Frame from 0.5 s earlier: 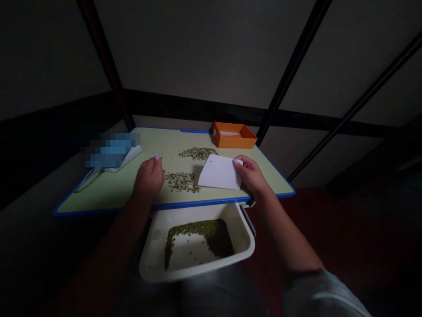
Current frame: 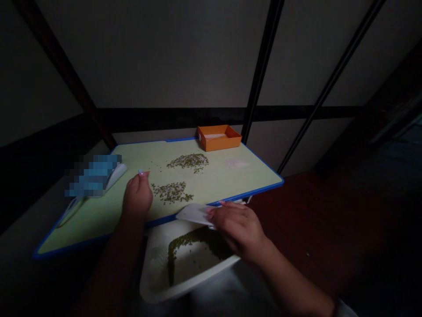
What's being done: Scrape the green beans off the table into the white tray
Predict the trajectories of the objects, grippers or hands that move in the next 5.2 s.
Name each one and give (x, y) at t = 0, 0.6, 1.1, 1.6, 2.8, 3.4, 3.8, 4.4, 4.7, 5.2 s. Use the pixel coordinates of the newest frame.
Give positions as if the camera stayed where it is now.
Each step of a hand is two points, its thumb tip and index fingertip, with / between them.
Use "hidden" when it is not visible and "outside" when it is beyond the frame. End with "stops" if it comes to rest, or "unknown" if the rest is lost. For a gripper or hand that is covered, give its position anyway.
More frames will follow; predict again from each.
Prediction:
white plastic scraper: (196, 214) (211, 203) (196, 215) (205, 202) (220, 181) (187, 203) (207, 187) (232, 172) (231, 181) (216, 201)
right hand: (219, 226)/(207, 226) (230, 217)/(217, 212) (215, 233)/(202, 230) (215, 221)/(204, 217) (228, 191)/(218, 181) (210, 213)/(191, 201) (221, 200)/(205, 189) (244, 175)/(236, 174) (243, 186)/(234, 183) (232, 206)/(218, 204)

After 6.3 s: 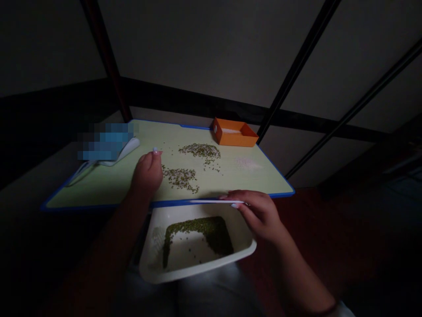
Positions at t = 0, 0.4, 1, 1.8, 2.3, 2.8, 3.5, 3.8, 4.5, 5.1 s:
white plastic scraper: (216, 202) (248, 169) (216, 159) (238, 170) (240, 177) (235, 175) (236, 177) (237, 177) (233, 180) (226, 179)
right hand: (233, 203)/(222, 203) (262, 164)/(258, 168) (225, 150)/(226, 156) (249, 159)/(250, 164) (251, 167)/(252, 172) (248, 166)/(247, 171) (248, 168)/(249, 173) (249, 168)/(250, 173) (245, 169)/(245, 174) (237, 168)/(238, 174)

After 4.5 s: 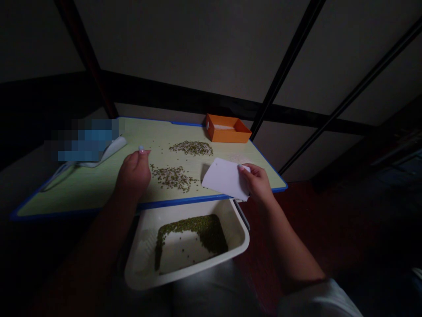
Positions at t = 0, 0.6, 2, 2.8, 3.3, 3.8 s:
white plastic scraper: (226, 178) (218, 177) (210, 201) (208, 189) (223, 166) (250, 151)
right hand: (237, 166)/(238, 172) (229, 165)/(230, 171) (228, 219)/(215, 207) (219, 207)/(211, 198) (229, 177)/(224, 168) (259, 155)/(254, 154)

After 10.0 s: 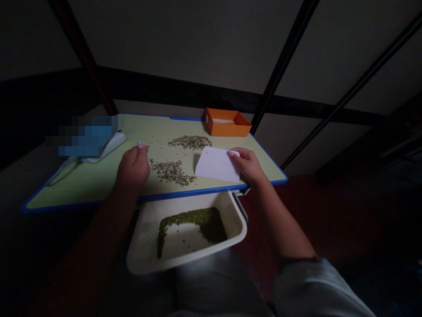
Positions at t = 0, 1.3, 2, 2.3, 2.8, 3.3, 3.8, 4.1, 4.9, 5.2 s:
white plastic scraper: (217, 164) (217, 170) (219, 168) (224, 162) (193, 197) (194, 181) (222, 169) (209, 166) (211, 171) (224, 160)
left hand: (155, 148)/(148, 146) (153, 148)/(147, 146) (153, 147)/(148, 147) (153, 147)/(148, 147) (151, 146)/(147, 146) (152, 146)/(147, 146) (151, 146)/(147, 146) (153, 147)/(148, 146) (153, 146)/(149, 146) (146, 144)/(150, 146)
right hand: (228, 152)/(228, 156) (226, 157)/(226, 161) (230, 155)/(231, 157) (241, 155)/(240, 158) (214, 210)/(199, 206) (209, 197)/(199, 189) (231, 180)/(223, 172) (219, 176)/(210, 169) (221, 171)/(213, 173) (241, 154)/(238, 157)

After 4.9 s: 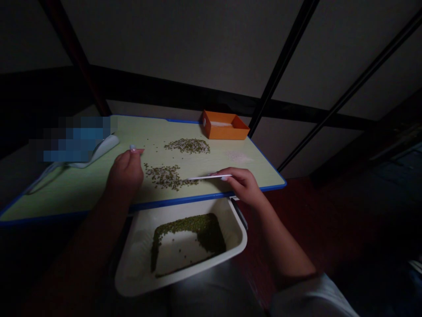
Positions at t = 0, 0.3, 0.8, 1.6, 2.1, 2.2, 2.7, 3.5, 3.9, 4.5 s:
white plastic scraper: (210, 177) (223, 165) (228, 171) (225, 173) (224, 175) (224, 175) (222, 175) (218, 178) (212, 182) (207, 178)
left hand: (148, 150)/(144, 150) (141, 147)/(145, 150) (135, 149)/(146, 151) stops
right hand: (220, 177)/(211, 179) (241, 160)/(238, 162) (240, 159)/(241, 163) (237, 161)/(238, 165) (236, 162)/(236, 167) (236, 163)/(236, 167) (234, 162)/(234, 167) (230, 165)/(231, 170) (223, 169)/(224, 174) (220, 166)/(220, 172)

